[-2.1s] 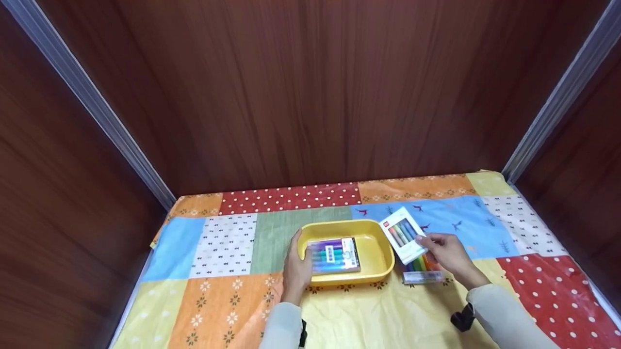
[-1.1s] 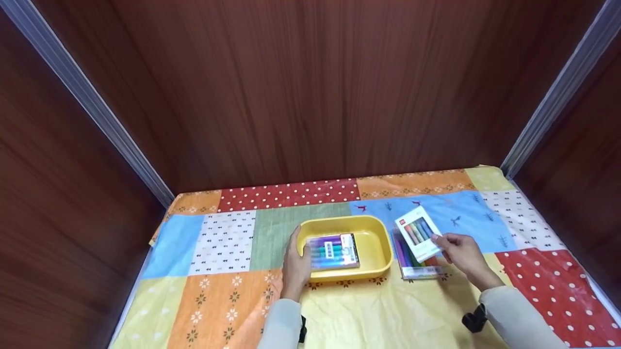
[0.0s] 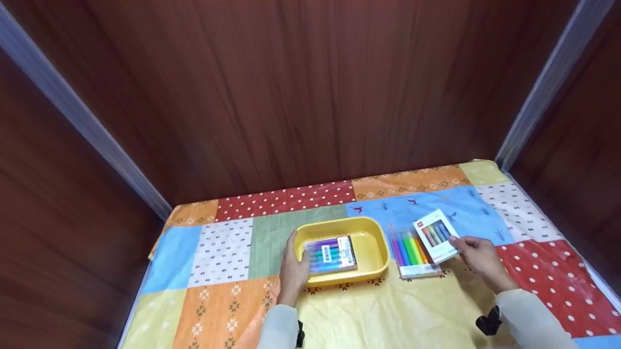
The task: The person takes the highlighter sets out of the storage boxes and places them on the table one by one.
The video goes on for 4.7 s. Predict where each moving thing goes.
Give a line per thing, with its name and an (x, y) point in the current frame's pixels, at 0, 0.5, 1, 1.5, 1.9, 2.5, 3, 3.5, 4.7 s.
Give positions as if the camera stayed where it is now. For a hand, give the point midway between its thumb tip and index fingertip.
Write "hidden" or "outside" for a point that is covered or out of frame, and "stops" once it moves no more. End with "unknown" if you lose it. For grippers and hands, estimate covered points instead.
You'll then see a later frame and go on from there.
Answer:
white cardboard box of highlighters: (438, 236) (449, 236) (448, 239) (446, 240) (447, 241) (447, 244) (446, 245) (446, 245) (436, 242)
right hand: (453, 238) (466, 240) (465, 243) (464, 245) (469, 248) (473, 255) (475, 257) (477, 253) (428, 236)

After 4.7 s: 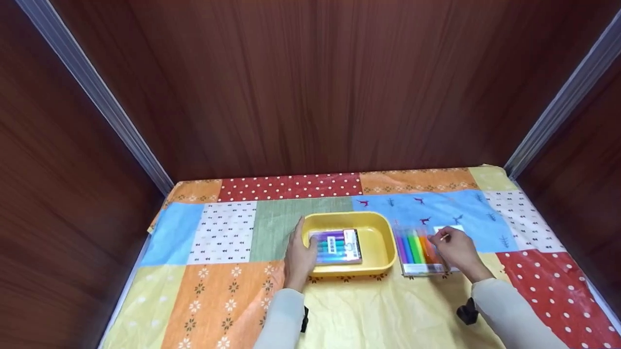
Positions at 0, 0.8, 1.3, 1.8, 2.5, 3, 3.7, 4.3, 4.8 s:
right hand: (435, 236) (404, 227) (390, 225) (376, 224) (362, 223) (356, 227) (352, 227) (347, 233) (347, 239)

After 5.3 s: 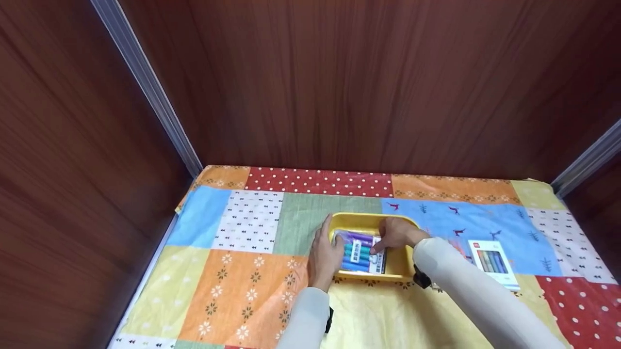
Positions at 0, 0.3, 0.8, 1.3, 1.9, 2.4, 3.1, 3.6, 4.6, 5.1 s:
clear pack of purple, teal and blue highlighters: (359, 253) (360, 253) (362, 253) (367, 249) (376, 242) (390, 233) (404, 226) (427, 222) (477, 227) (501, 234)
right hand: (380, 243) (382, 245) (387, 248) (392, 246) (400, 237) (415, 231) (430, 229) (454, 225) (505, 233) (530, 241)

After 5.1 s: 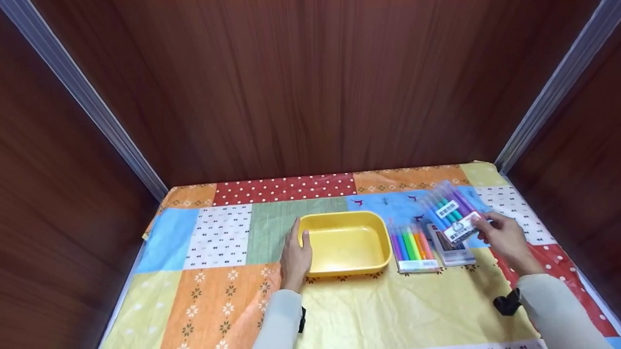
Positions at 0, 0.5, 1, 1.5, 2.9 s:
clear pack of purple, teal and blue highlighters: (450, 212) (464, 216) (477, 223) (484, 230) (490, 238)
right hand: (476, 215) (486, 222) (502, 229) (509, 237) (521, 251)

